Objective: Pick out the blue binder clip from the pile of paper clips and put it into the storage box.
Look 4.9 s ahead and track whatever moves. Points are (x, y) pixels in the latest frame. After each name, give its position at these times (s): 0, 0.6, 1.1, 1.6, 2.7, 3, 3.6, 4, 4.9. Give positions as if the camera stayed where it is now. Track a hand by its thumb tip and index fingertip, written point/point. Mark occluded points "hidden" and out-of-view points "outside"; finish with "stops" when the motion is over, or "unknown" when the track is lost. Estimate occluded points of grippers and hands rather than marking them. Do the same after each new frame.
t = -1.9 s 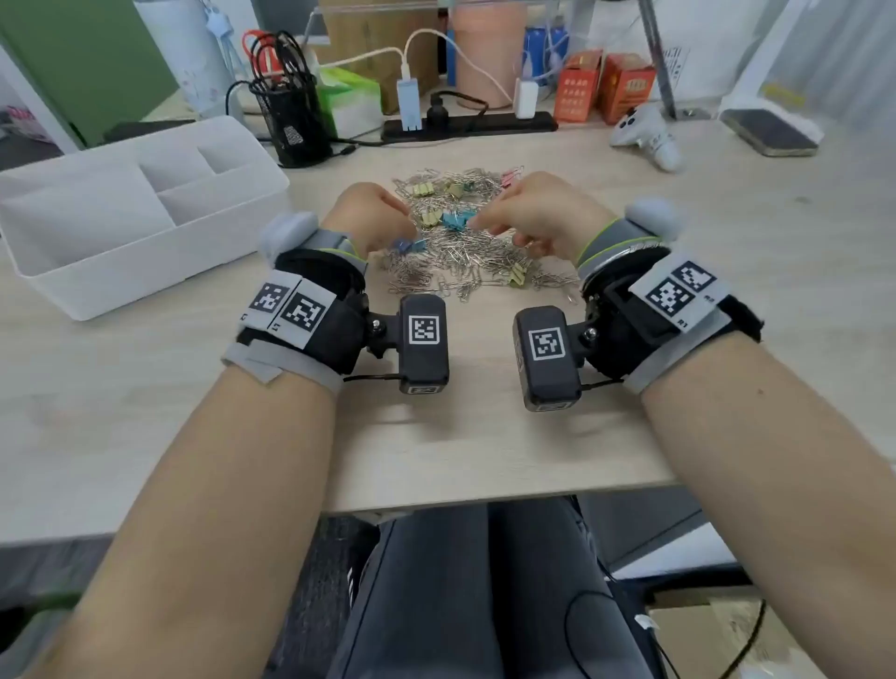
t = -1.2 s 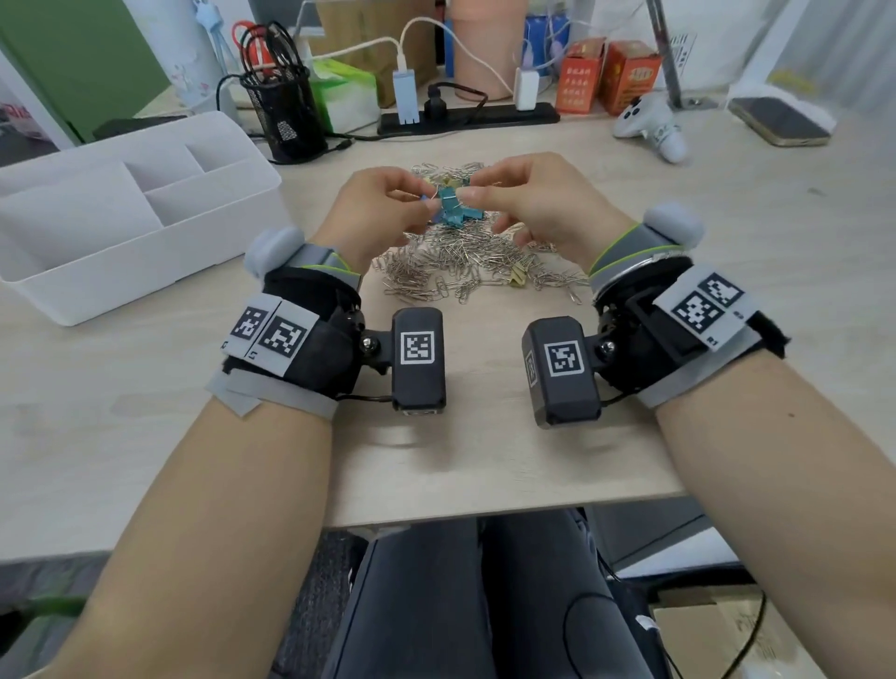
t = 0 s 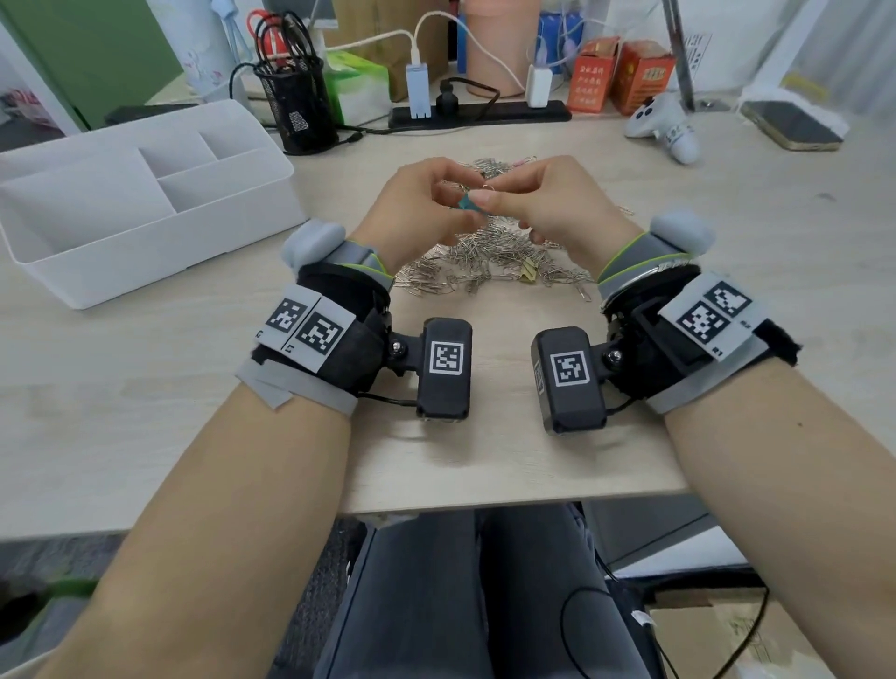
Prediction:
teal-blue binder clip: (461, 213) (461, 213) (455, 202) (481, 207) (492, 263) (492, 263) (479, 203) (480, 198) (483, 187)
left hand: (481, 219)/(483, 186) (431, 209)/(434, 202) (442, 203)/(440, 195) (467, 194)/(468, 186) (483, 181)/(473, 171) (437, 167)/(450, 182) (445, 178)/(452, 190) (424, 188)/(431, 180) (439, 179)/(427, 191)
right hand: (472, 192)/(472, 195) (465, 198)/(459, 189) (454, 189)/(463, 188) (472, 179)/(484, 175) (485, 181)/(498, 168) (479, 204)/(488, 198) (476, 171)/(480, 172) (462, 162)/(459, 169) (485, 183)/(488, 174)

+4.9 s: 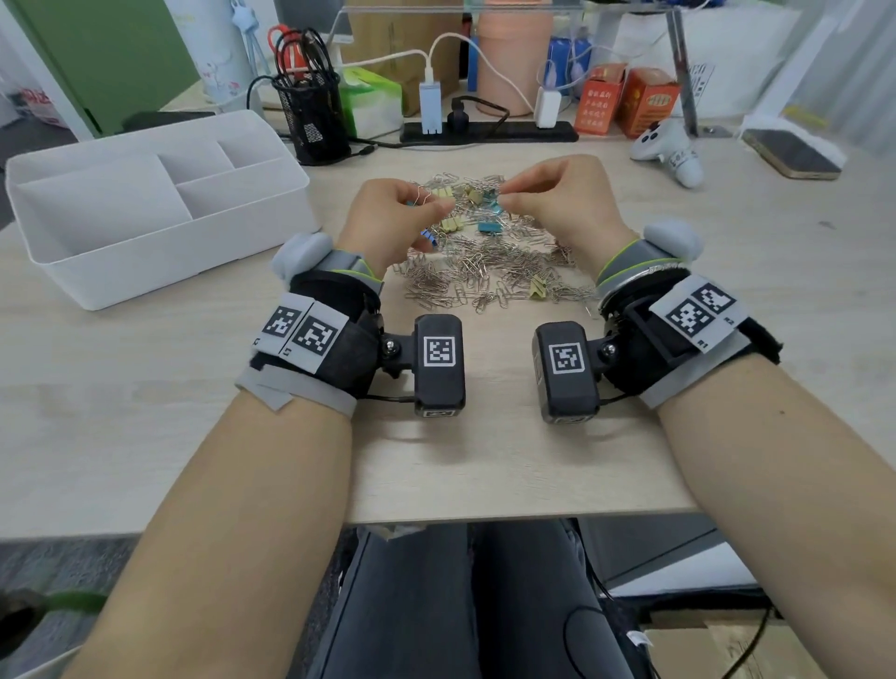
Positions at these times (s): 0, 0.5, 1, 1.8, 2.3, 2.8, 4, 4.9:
teal-blue binder clip: (494, 204) (468, 210) (432, 217) (461, 246) (461, 246) (461, 246) (461, 246) (485, 228)
teal-blue binder clip: hidden hidden hidden (478, 199) (483, 185) (499, 189) (430, 184) (438, 188)
left hand: (453, 195)/(440, 206) (477, 213)/(462, 209) (471, 215)/(456, 220) (458, 210)/(462, 215) (462, 174)/(459, 200) (458, 188)/(455, 203) (430, 189)/(432, 172) (440, 189)/(443, 179)
right hand: (497, 200)/(499, 191) (490, 172)/(493, 181) (497, 196)/(491, 186) (487, 211)/(497, 209) (492, 188)/(496, 176) (502, 188)/(507, 184) (455, 230)/(450, 211) (490, 217)/(500, 211)

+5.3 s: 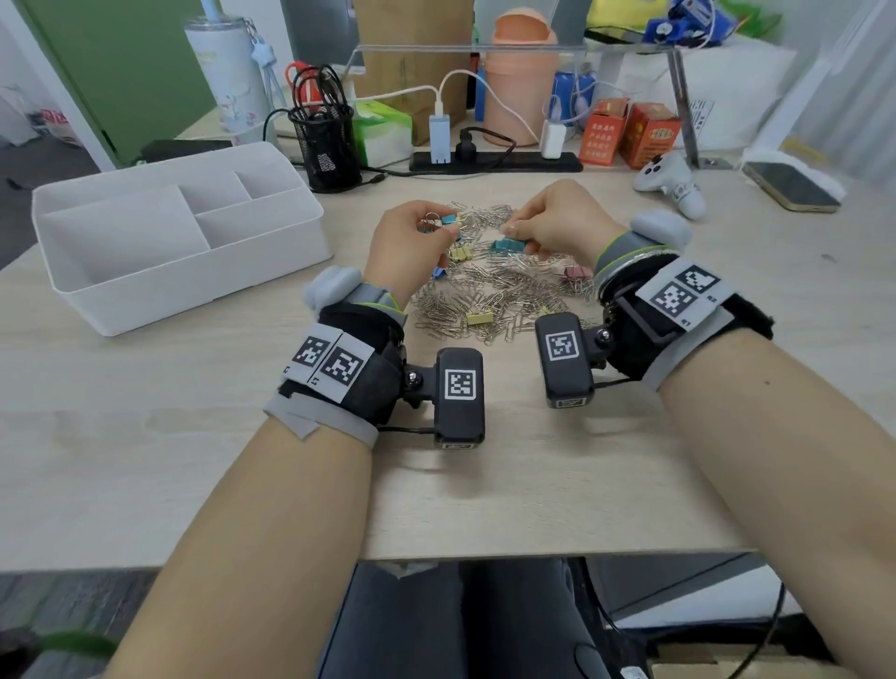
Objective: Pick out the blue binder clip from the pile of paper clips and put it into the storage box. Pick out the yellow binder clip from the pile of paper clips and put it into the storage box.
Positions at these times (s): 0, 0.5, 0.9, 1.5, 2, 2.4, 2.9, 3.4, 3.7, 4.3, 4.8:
teal-blue binder clip: (500, 246) (472, 216) (486, 221) (497, 224) (362, 178) (261, 134) hidden hidden hidden hidden hidden
teal-blue binder clip: (514, 245) (494, 221) (512, 228) (524, 234) (383, 181) (277, 144) hidden hidden hidden hidden hidden
teal-blue binder clip: (448, 220) (431, 214) (441, 217) (457, 223) (317, 201) (212, 150) hidden hidden hidden hidden hidden
left hand: (453, 221)/(455, 212) (436, 215)/(439, 208) (470, 228)/(475, 219) (488, 229)/(482, 232) (314, 175)/(326, 179) (191, 132)/(218, 133) (220, 151)/(238, 135) (253, 160)/(251, 144) (286, 195)/(293, 193) (351, 201)/(358, 208) (496, 292)/(479, 284)
right hand: (503, 230)/(509, 236) (496, 204)/(493, 220) (508, 210)/(503, 220) (515, 215)/(512, 224) (381, 165)/(387, 161) (277, 124)/(278, 131) (266, 149)/(262, 136) (288, 212)/(284, 214) (305, 234)/(299, 228) (362, 231)/(357, 232) (504, 275)/(507, 265)

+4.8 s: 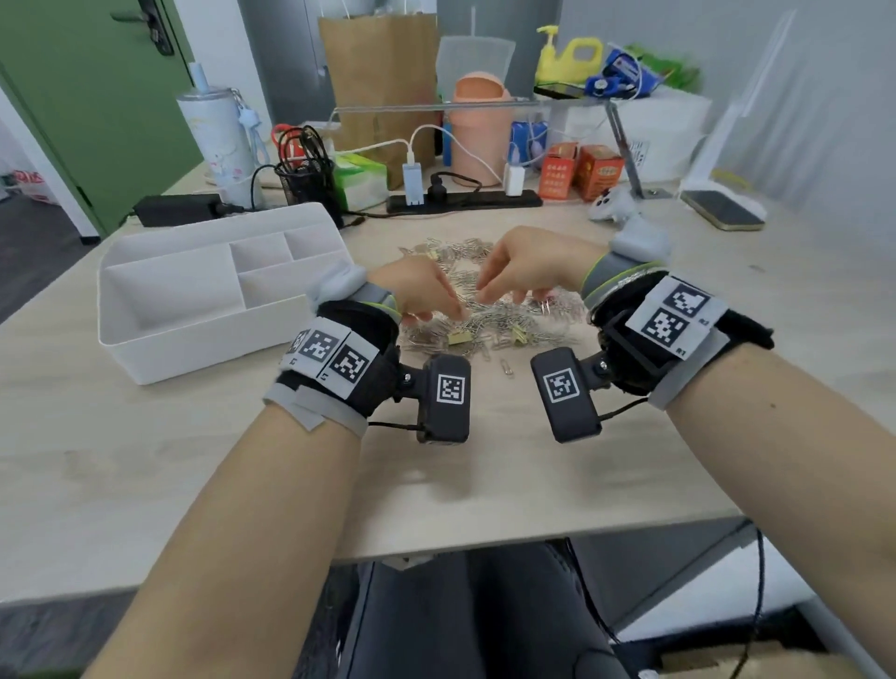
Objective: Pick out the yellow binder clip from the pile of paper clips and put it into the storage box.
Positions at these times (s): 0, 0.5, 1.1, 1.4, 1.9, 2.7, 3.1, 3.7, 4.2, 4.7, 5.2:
yellow binder clip: (519, 335) (507, 334) (442, 284) hidden hidden hidden hidden hidden hidden hidden hidden
yellow binder clip: (459, 336) (459, 336) (459, 336) (466, 314) (477, 282) hidden hidden hidden hidden hidden hidden
yellow binder clip: hidden (431, 256) (431, 256) (431, 256) (431, 256) (431, 256) (428, 254) (427, 252) (431, 232) (416, 242) hidden
left hand: (471, 314)/(456, 308) (491, 328)/(473, 325) (435, 282)/(440, 281) (439, 264)/(430, 270) (444, 269)/(427, 256) (420, 247)/(429, 245) (403, 249)/(414, 246) (421, 220)/(413, 261) (409, 223)/(409, 225) (408, 224)/(414, 236) (402, 203)/(403, 227)
right hand: (476, 299)/(479, 290) (494, 324)/(510, 318) (444, 276)/(462, 277) (443, 356)/(444, 341) (475, 266)/(477, 280) (465, 268)/(465, 267) (436, 255)/(435, 242) (434, 256)/(438, 258) (429, 216)/(434, 221) (421, 225)/(418, 233) (418, 284)/(407, 285)

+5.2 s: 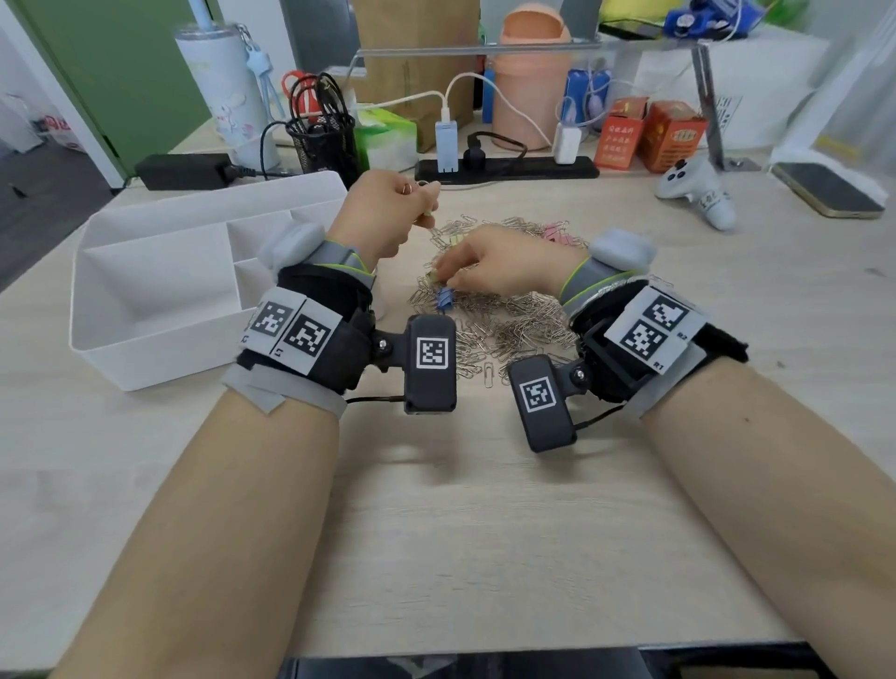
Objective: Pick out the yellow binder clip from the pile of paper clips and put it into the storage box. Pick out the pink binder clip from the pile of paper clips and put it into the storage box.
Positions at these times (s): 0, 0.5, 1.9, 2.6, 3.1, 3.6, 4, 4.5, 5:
yellow binder clip: (435, 277) (493, 202) (440, 210) hidden hidden hidden hidden hidden hidden
yellow binder clip: (475, 280) (475, 280) (500, 230) (471, 241) (274, 212) (219, 298) stops
left hand: (435, 179)/(434, 208) (460, 201)/(463, 208) (434, 194)/(428, 213) (450, 202)/(441, 236) (206, 188)/(239, 246) (157, 221)/(199, 257) (245, 180)/(247, 194) (445, 219)/(455, 230) (469, 307)/(465, 285)
right hand: (449, 280)/(436, 278) (494, 188)/(497, 191) (493, 211)/(496, 210) (463, 225)/(475, 230) (270, 211)/(281, 208) (218, 259)/(195, 251) (283, 243)/(278, 240) (445, 270)/(459, 283) (513, 291)/(519, 293)

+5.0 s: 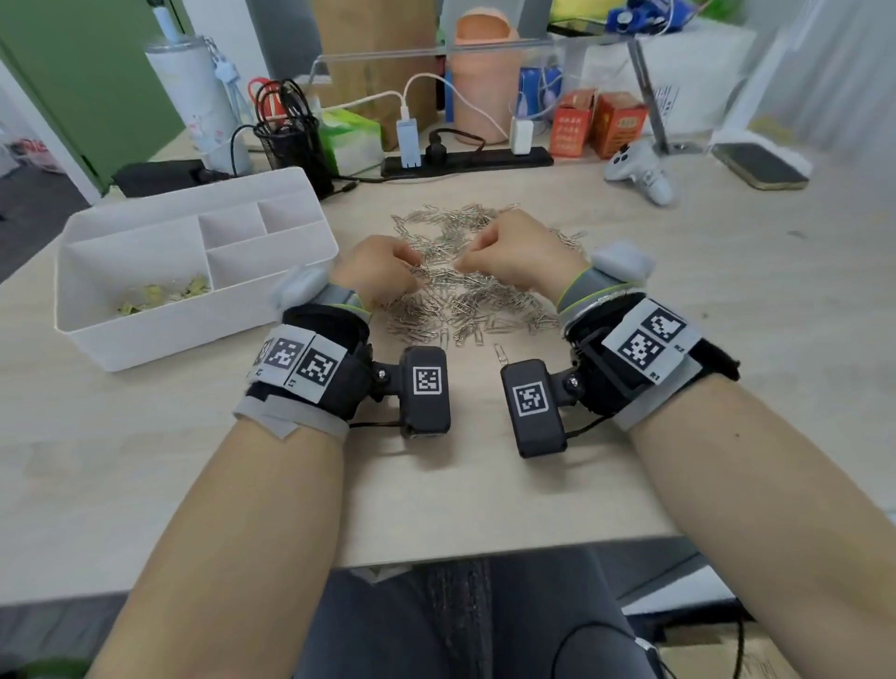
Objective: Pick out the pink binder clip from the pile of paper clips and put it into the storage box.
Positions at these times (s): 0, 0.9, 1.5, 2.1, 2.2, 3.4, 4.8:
dark blue binder clip: (415, 269) (436, 251) (452, 255) (467, 259) (471, 265) hidden hidden
pink binder clip: hidden hidden (535, 272) (503, 225) (498, 231) hidden hidden
pink binder clip: (507, 216) (507, 216) (507, 216) hidden hidden (492, 239) (441, 221)
left hand: (426, 283)/(424, 264) (443, 228)/(437, 235) (446, 242)/(445, 249) (497, 234)/(490, 238) (502, 241)/(492, 246) (489, 249)/(477, 256) (291, 159)/(277, 162)
right hand: (462, 263)/(468, 265) (477, 254)/(481, 248) (523, 268)/(529, 263) (494, 212)/(502, 198) (494, 216)/(501, 203) (482, 225)/(491, 232) (427, 208)/(437, 217)

